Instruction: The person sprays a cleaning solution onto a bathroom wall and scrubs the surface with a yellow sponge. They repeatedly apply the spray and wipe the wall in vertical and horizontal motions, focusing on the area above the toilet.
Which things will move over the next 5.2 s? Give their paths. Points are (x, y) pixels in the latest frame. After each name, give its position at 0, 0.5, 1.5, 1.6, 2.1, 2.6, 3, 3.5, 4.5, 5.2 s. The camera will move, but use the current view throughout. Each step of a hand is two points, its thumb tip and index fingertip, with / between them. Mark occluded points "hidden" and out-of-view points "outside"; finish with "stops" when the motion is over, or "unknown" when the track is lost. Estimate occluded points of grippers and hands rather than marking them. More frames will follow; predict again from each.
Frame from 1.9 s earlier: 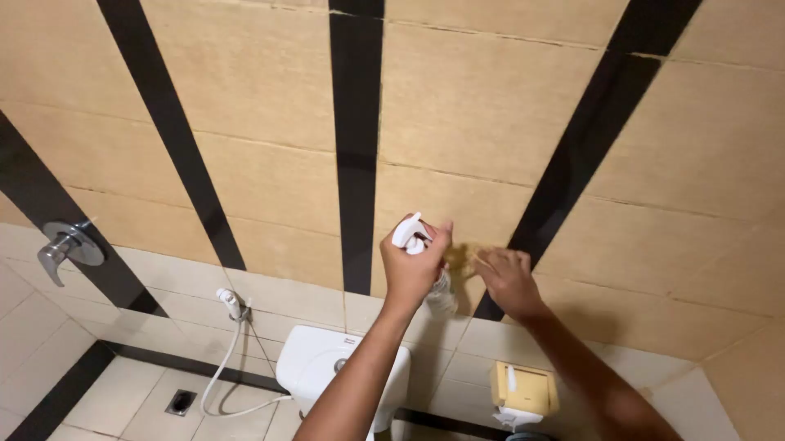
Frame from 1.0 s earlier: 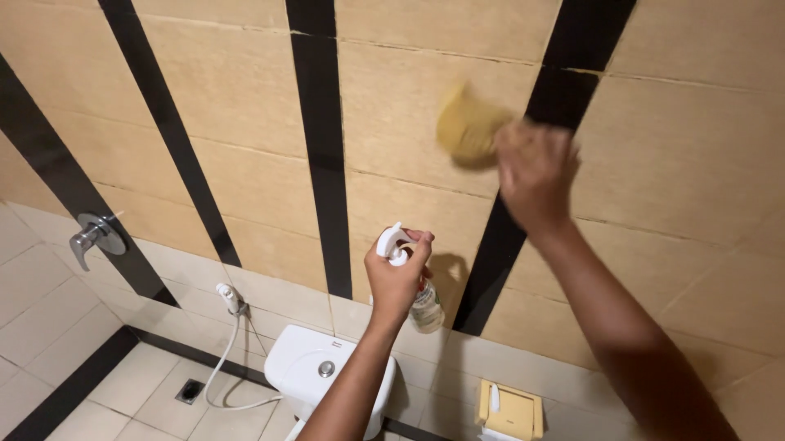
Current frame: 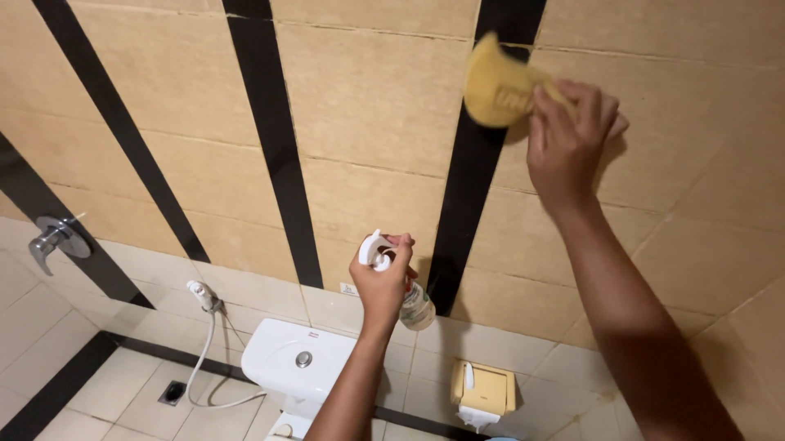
yellow sponge: (509, 88) (416, 291) (268, 366) (242, 379) (185, 403) (242, 355) (287, 262) (293, 168) (253, 85) (289, 218)
clear spray bottle with white trigger: (408, 294) (383, 325) (228, 426) (202, 438) outside (184, 430) (219, 374) (239, 331) (212, 261) (208, 249)
left hand: (406, 235)/(404, 243) (382, 271)/(378, 278) (228, 362)/(221, 365) (202, 372)/(196, 376) (145, 407)/(140, 410) (199, 361)/(190, 364) (229, 315)/(229, 313) (249, 277)/(248, 276) (223, 213)/(223, 219) (217, 196)/(217, 203)
right hand: (529, 118)/(531, 105) (444, 297)/(431, 288) (278, 396)/(291, 344) (251, 410)/(262, 353) (191, 440)/(181, 392) (255, 385)/(244, 343) (300, 291)/(291, 256) (310, 199)/(292, 168) (258, 118)/(249, 75) (282, 234)/(272, 218)

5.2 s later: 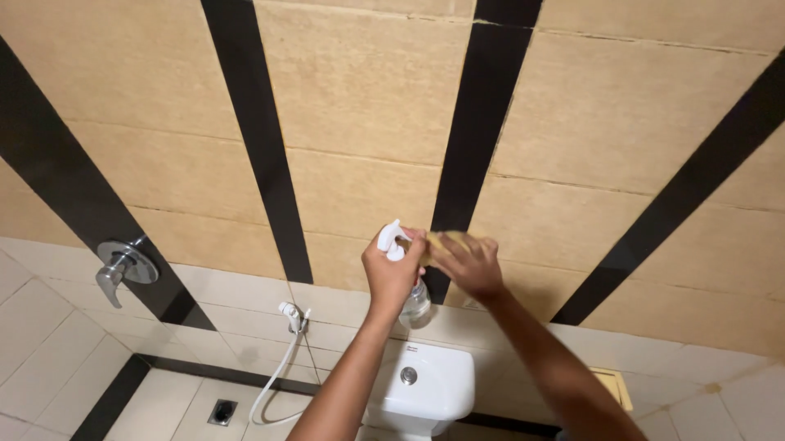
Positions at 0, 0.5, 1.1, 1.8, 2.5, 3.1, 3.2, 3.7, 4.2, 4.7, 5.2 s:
yellow sponge: (448, 245) (432, 242) (409, 363) (424, 373) (447, 316) (440, 294) (438, 308) (459, 342) (494, 365) (507, 369) (505, 380)
clear spray bottle with white trigger: (413, 293) (397, 367) (384, 438) outside (431, 386) (422, 357) (421, 367) (426, 400) (436, 397) (450, 380) (456, 383)
left hand: (423, 231)/(419, 238) (404, 313)/(399, 314) (405, 377)/(385, 375) (401, 382)/(393, 374) (433, 319)/(411, 307) (422, 298)/(413, 294) (423, 312)/(413, 307) (436, 350)/(431, 343) (446, 364)/(436, 356) (460, 361)/(449, 350) (468, 366)/(450, 351)
right hand: (435, 262)/(430, 245) (441, 260)/(427, 239) (418, 391)/(425, 351) (440, 396)/(458, 366) (465, 334)/(478, 314) (460, 307)/(461, 294) (460, 324)/(459, 309) (477, 356)/(481, 341) (513, 383)/(520, 371) (524, 391)/(534, 380) (524, 399)/(532, 390)

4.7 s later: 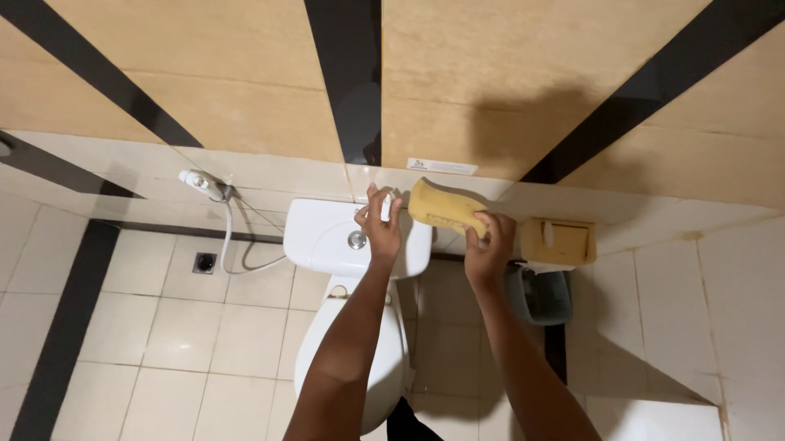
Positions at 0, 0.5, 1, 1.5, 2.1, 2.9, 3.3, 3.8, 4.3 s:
yellow sponge: (446, 207) (446, 217) (451, 217) (459, 219) (470, 224) (443, 273) (422, 333) (337, 425) (354, 435)
clear spray bottle with white trigger: (390, 223) (395, 226) (395, 231) (399, 225) stops
left hand: (400, 202)/(388, 191) (406, 208)/(387, 193) (414, 219)/(363, 198) (406, 223)/(402, 207) (421, 226)/(403, 199) (417, 304)/(392, 262) (392, 366)/(366, 320) outside/(268, 437) outside
right hand: (465, 227)/(476, 215) (467, 235)/(476, 225) (470, 237)/(481, 226) (478, 241)/(490, 231) (492, 246)/(504, 235) (471, 287)/(481, 271) (452, 347)/(468, 323) (379, 423)/(387, 391) (393, 435)/(404, 407)

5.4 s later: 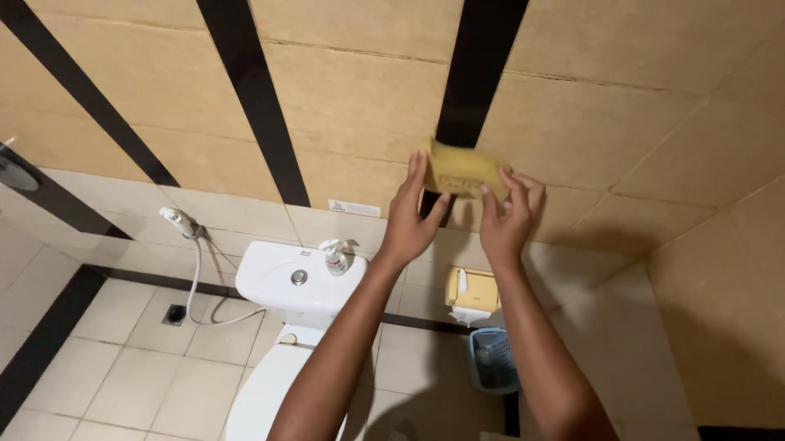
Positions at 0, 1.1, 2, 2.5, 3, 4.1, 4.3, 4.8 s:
yellow sponge: (466, 172) (487, 191) (488, 257) (544, 235) (537, 274) (565, 288) (535, 284) (456, 262)
left hand: (445, 196)/(419, 149) (479, 224)/(450, 171) (482, 295)/(462, 255) (533, 281)/(514, 235) (528, 310)/(511, 275) (543, 319)/(536, 282) (521, 315)/(507, 278) (447, 280)/(426, 252)
right hand: (483, 188)/(499, 170) (505, 211)/(517, 190) (511, 269)/(514, 256) (568, 253)/(578, 236) (561, 284)/(566, 273) (586, 301)/(592, 288) (557, 297)/(561, 283) (475, 273)/(477, 261)

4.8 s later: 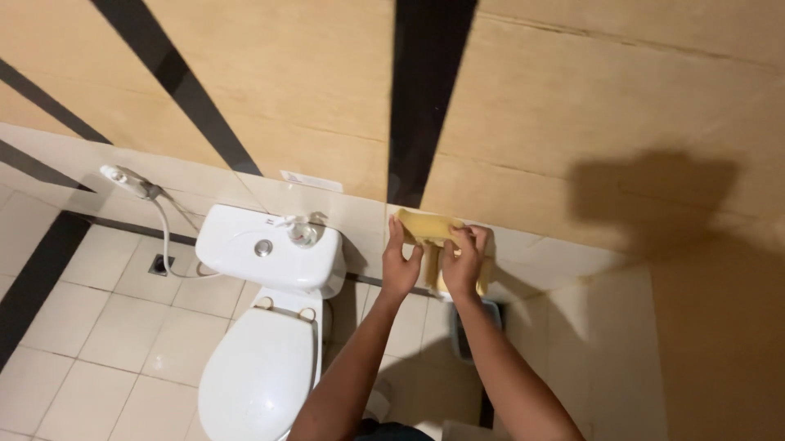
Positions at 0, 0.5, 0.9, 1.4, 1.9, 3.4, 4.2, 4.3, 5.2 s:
yellow sponge: (428, 228) (410, 188) (420, 232) (441, 221) (439, 248) (395, 172) outside outside outside
left hand: (417, 246)/(396, 215) (399, 215)/(368, 171) (415, 255)/(394, 224) (424, 252)/(403, 209) (434, 262)/(414, 238) (380, 206)/(359, 157) outside outside outside
right hand: (449, 241)/(451, 228) (435, 206)/(443, 191) (440, 245)/(443, 235) (462, 238)/(468, 226) (461, 258)/(463, 248) (405, 199)/(425, 165) outside outside outside

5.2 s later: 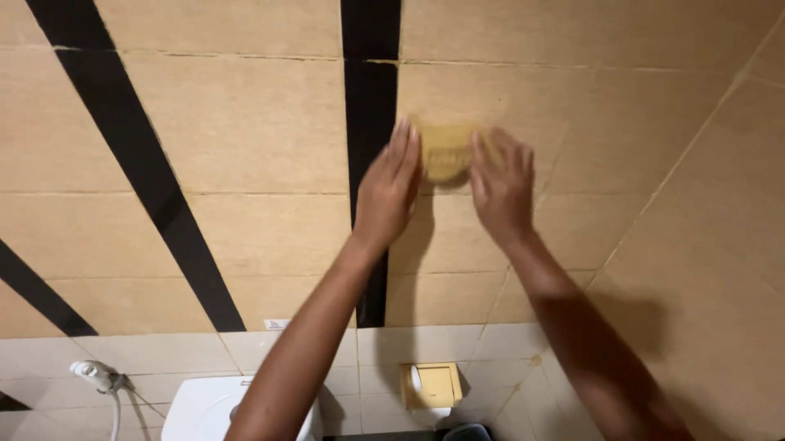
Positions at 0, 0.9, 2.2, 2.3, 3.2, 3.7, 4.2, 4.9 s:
yellow sponge: (448, 152) (488, 255) (584, 172) (594, 151) (539, 261) (495, 235) (437, 289) (380, 249)
left hand: (420, 168)/(413, 128) (462, 283)/(464, 248) (554, 202)/(557, 162) (558, 183)/(566, 141) (520, 304)/(519, 254) (481, 270)/(468, 223) (430, 334)/(408, 286) (368, 279)/(347, 239)
right hand: (474, 167)/(475, 136) (512, 270)/(505, 248) (609, 183)/(614, 156) (619, 163)/(626, 132) (555, 274)/(562, 248) (512, 254)/(515, 226) (458, 299)/(450, 278) (400, 266)/(398, 243)

